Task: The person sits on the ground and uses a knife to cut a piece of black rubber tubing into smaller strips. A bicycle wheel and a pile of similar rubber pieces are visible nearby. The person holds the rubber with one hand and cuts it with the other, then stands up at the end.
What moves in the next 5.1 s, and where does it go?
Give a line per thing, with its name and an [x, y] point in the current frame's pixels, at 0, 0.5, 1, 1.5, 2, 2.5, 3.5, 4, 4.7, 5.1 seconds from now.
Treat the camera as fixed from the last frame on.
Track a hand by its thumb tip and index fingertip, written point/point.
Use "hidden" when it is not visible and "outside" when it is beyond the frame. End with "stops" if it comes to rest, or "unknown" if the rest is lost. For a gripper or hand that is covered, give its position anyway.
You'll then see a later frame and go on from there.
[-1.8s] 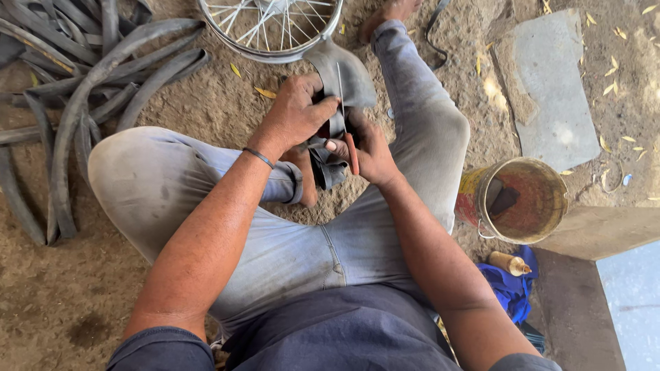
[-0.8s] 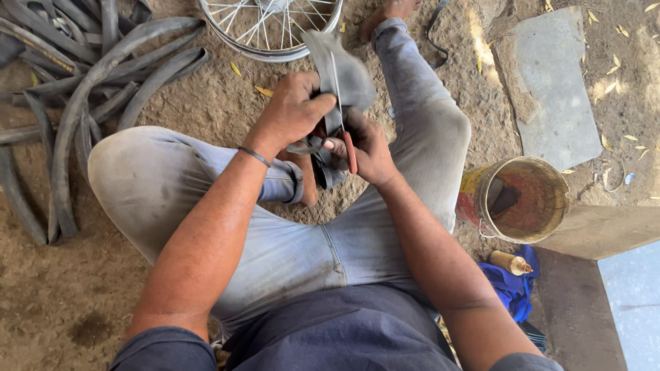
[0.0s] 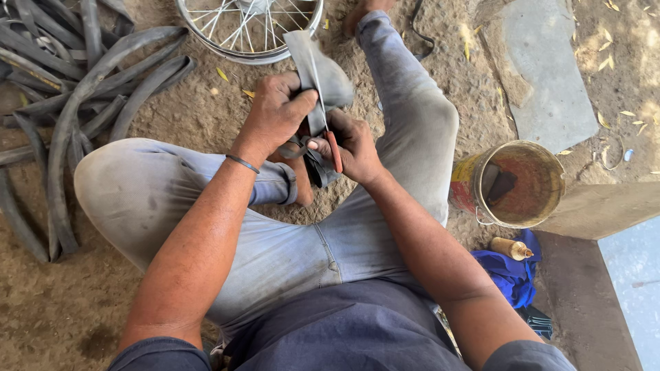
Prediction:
black rubber tube piece: [316, 107] [323, 111] [315, 113] [324, 112] [323, 119] [324, 124] [320, 133] [322, 145] [326, 157] [321, 154]
red-handled scissors: [328, 129] [331, 128] [326, 125] [332, 126] [330, 126] [331, 130] [332, 125] [331, 128] [320, 106] [307, 128]
left hand: [312, 93]/[309, 102] [314, 94]/[303, 103] [310, 84]/[310, 93] [317, 94]/[308, 104] [312, 86]/[316, 89] [318, 101]/[316, 104] [317, 102]/[315, 113] [319, 108]/[319, 113] [331, 96]/[325, 92] [321, 109]/[308, 90]
right hand: [306, 145]/[319, 133] [308, 147]/[323, 129] [305, 144]/[320, 127] [307, 143]/[330, 131] [309, 147]/[321, 127] [308, 147]/[330, 125] [310, 147]/[332, 128] [310, 150]/[329, 128] [333, 135]/[333, 99] [482, 141]/[477, 142]

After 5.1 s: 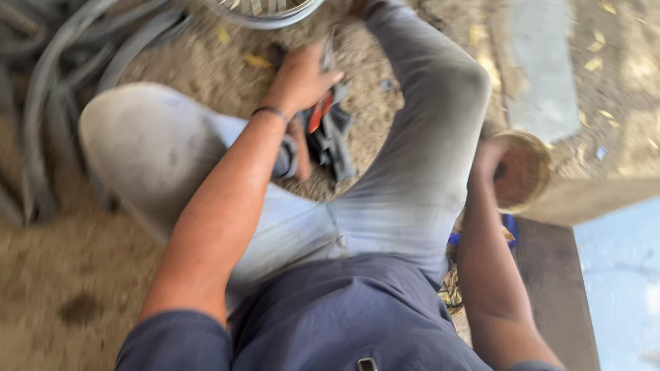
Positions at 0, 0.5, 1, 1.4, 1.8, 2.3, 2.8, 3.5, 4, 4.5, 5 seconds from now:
yellow air hose: hidden hidden [537, 285] [537, 285] [537, 285] [537, 285] [537, 285] [537, 285] [537, 285] [537, 285] outside
red tire inflator gauge with red hose: hidden hidden hidden hidden hidden hidden hidden hidden [629, 73] [629, 73] [574, 69]
left hand: [339, 73]/[325, 51] [340, 49]/[339, 29] outside [311, 4]/[307, 2] outside outside outside outside outside outside [495, 3]/outside
right hand: [506, 109]/[500, 111] [427, 89]/[427, 89] [370, 77]/[374, 78] [373, 91]/[379, 91] [501, 46]/[503, 56] [449, 76]/[449, 82] [471, 96]/[465, 100] [445, 119]/[439, 119] [555, 108]/[548, 111] [448, 100]/[443, 105] unknown

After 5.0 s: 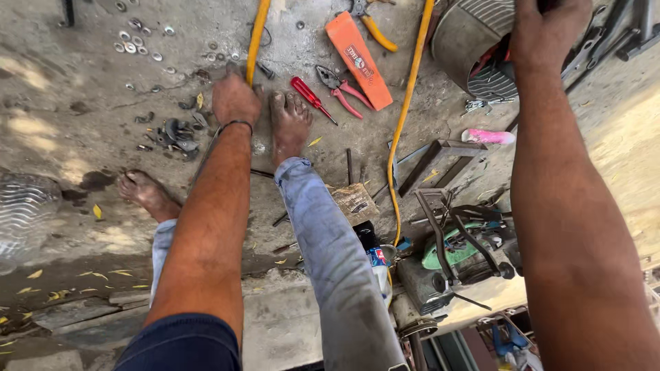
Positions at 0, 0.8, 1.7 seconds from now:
yellow air hose: [255, 46] [346, 296] outside
red tire inflator gauge with red hose: [394, 161] [287, 349] outside
left hand: [257, 94]/[237, 86] [292, 329]/[284, 332] outside

